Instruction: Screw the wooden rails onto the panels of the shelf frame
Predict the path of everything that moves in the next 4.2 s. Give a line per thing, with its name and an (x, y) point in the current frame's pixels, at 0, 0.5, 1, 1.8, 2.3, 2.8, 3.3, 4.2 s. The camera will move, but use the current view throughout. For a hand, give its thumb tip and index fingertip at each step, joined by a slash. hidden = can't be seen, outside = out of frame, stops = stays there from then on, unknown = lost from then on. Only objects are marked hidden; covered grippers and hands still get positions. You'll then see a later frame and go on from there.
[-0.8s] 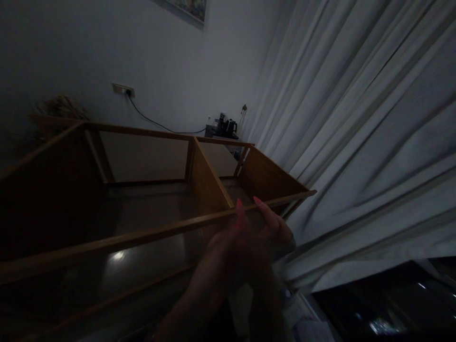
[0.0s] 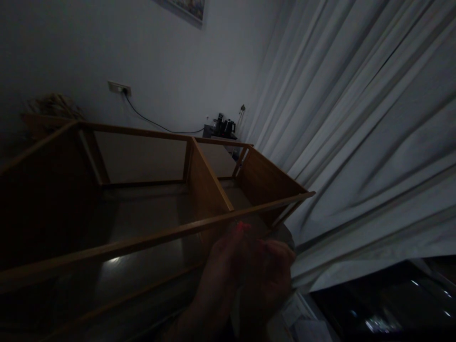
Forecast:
small metal hex key: (252, 243) (249, 239) (245, 235) hidden hidden hidden (254, 247) hidden
left hand: (242, 227)/(245, 228) (238, 224)/(245, 228) (242, 224)/(247, 227) (246, 223)/(253, 225) (243, 222)/(254, 223) (238, 218)/(247, 221) (251, 233)/(261, 241) (251, 240)/(264, 242)
right hand: (255, 247)/(256, 249) (246, 259)/(244, 251) (244, 255)/(246, 255) (260, 245)/(260, 248) (247, 255)/(245, 247) (246, 255)/(239, 251) (266, 274)/(252, 271) (253, 254)/(256, 243)

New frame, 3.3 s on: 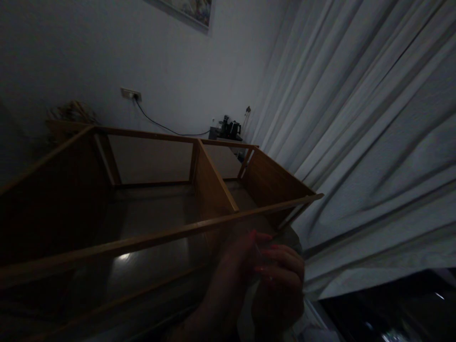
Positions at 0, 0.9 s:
right hand: (271, 276)/(257, 273) (258, 256)/(261, 244)

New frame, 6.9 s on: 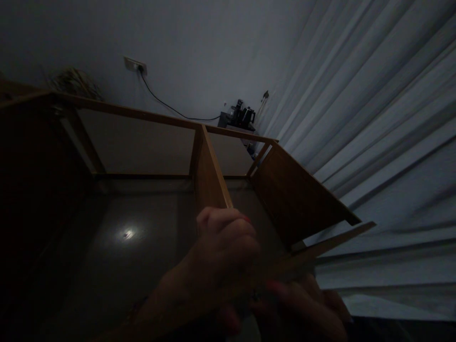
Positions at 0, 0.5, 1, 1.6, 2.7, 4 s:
long wooden rail: (255, 281) (255, 278) (248, 275) (241, 263) (244, 272) (234, 257)
left hand: (255, 298)/(252, 261) (261, 291)/(251, 266) (259, 263)/(251, 256) (251, 263)/(248, 245) (264, 312)/(250, 257) (238, 260)/(232, 244)

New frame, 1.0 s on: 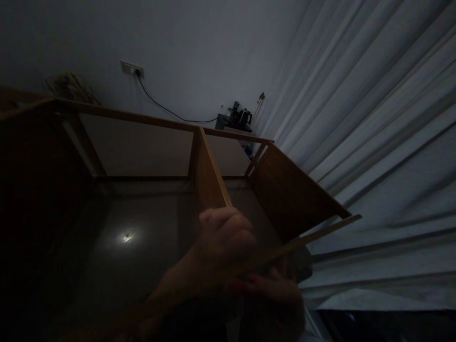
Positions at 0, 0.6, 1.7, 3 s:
long wooden rail: (246, 264) (239, 256) (242, 261) (233, 251)
left hand: (255, 252)/(249, 248) (248, 255)/(245, 240) (260, 293)/(248, 249) (236, 252)/(231, 240)
right hand: (244, 272)/(241, 285) (246, 272)/(247, 282) (277, 287)/(285, 254) (284, 311)/(256, 300)

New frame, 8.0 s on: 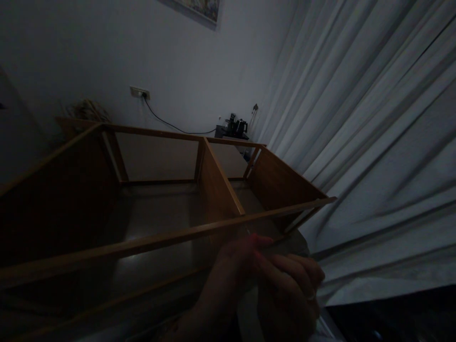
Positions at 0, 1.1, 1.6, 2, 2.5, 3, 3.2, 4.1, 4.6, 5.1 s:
left hand: (254, 233)/(268, 246) (260, 230)/(261, 245) (259, 235)/(265, 252) (259, 233)/(263, 252) (258, 234)/(267, 247) (263, 230)/(261, 249) (260, 228)/(257, 247) (256, 229)/(261, 245) (255, 227)/(257, 246) (241, 240)/(241, 260)
right hand: (264, 264)/(256, 260) (263, 252)/(257, 272) (262, 265)/(263, 269) unknown

